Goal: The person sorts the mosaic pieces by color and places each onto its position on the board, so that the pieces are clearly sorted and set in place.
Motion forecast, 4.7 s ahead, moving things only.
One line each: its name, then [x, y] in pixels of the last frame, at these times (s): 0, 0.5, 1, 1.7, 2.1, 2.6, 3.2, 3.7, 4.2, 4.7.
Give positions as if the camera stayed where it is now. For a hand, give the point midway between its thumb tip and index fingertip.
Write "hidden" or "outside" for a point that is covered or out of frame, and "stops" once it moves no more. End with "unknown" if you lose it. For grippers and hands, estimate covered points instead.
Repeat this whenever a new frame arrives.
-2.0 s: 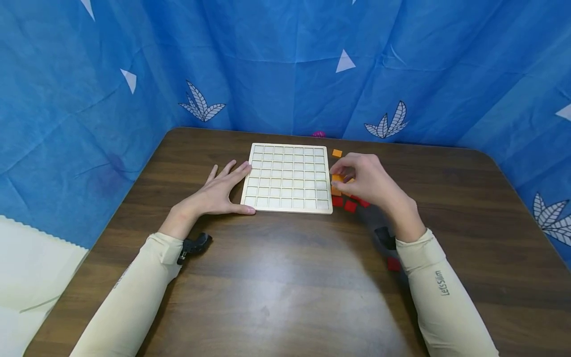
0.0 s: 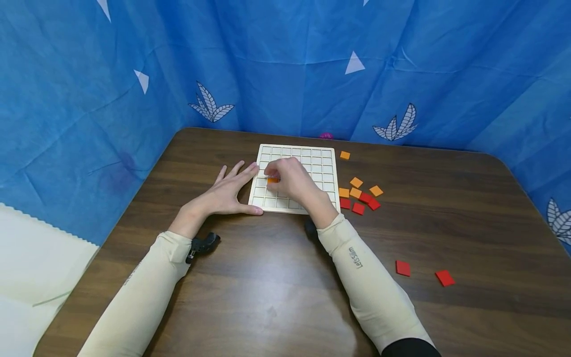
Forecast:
red square tile: [445, 278] [445, 278] [445, 278] [445, 278] [445, 278] [445, 278] [445, 278] [442, 274] [428, 258] [402, 233]
right hand: [267, 181] [268, 181] [280, 189] [332, 215] [388, 225] [419, 239] [439, 272] [441, 275] [432, 264] [404, 238]

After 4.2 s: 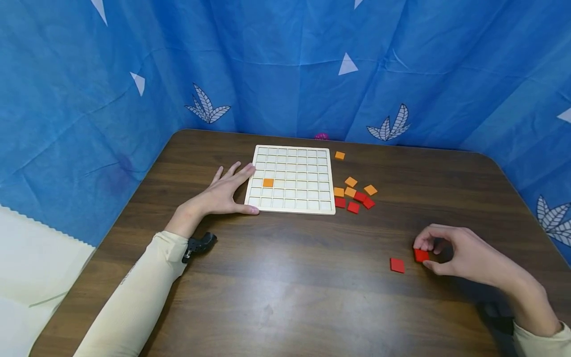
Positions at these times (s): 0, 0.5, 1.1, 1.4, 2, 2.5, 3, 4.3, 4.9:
red square tile: [421, 255] [395, 231] [355, 200] [333, 190] [293, 176] [283, 183] [279, 183] [272, 184] [266, 193]
right hand: [424, 260] [398, 236] [355, 203] [333, 194] [292, 177] [281, 185] [278, 184] [270, 184] [265, 191]

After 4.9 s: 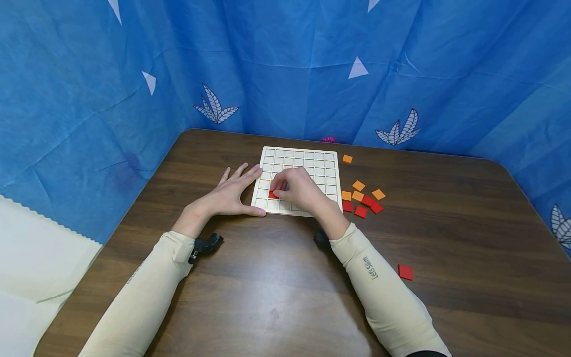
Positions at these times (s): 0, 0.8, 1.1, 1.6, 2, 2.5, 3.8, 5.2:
red square tile: [406, 272] [406, 272] [406, 272] [406, 272] [406, 272] [404, 264] [350, 199] [290, 189]
right hand: [272, 192] [319, 210] [351, 216] [382, 224] [403, 265] [407, 270] [352, 203] [289, 192]

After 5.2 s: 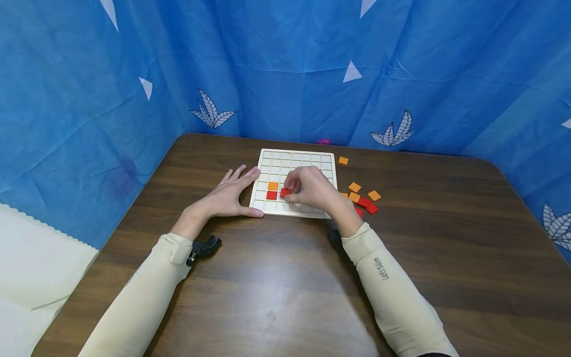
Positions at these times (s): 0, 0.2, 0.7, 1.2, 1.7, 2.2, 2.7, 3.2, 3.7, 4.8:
red square tile: [360, 212] [360, 212] [360, 212] [360, 212] [360, 212] [357, 213] [341, 204] [313, 196] [296, 197] [294, 197]
right hand: [285, 196] [282, 197] [281, 197] [315, 197] [355, 211] [358, 216] [342, 206] [311, 198] [294, 199] [316, 200]

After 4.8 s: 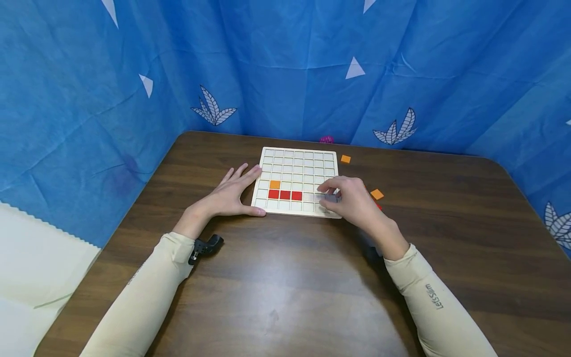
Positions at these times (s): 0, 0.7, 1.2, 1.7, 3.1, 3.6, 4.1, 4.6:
red square tile: hidden [347, 206] [347, 211] [336, 199] [309, 195] stops
right hand: [319, 198] [350, 208] [348, 214] [336, 202] [335, 192] [373, 199] [368, 202] [367, 202]

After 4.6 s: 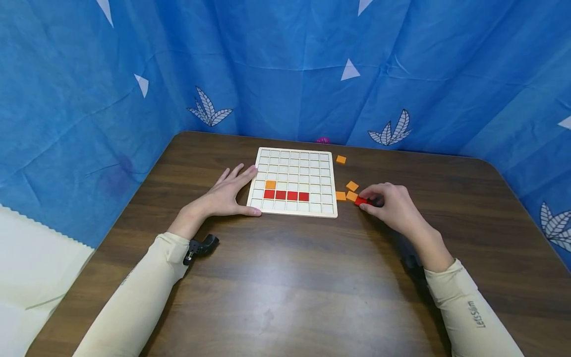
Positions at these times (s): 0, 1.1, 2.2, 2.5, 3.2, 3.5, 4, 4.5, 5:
red square tile: [360, 201] [318, 190] [315, 197] stops
red square tile: hidden hidden hidden hidden [368, 207] [366, 207] [365, 202] [338, 191] [329, 196]
right hand: [361, 203] [317, 193] [318, 200] [335, 205] [364, 208] [364, 208] [363, 203] [334, 191] [326, 197]

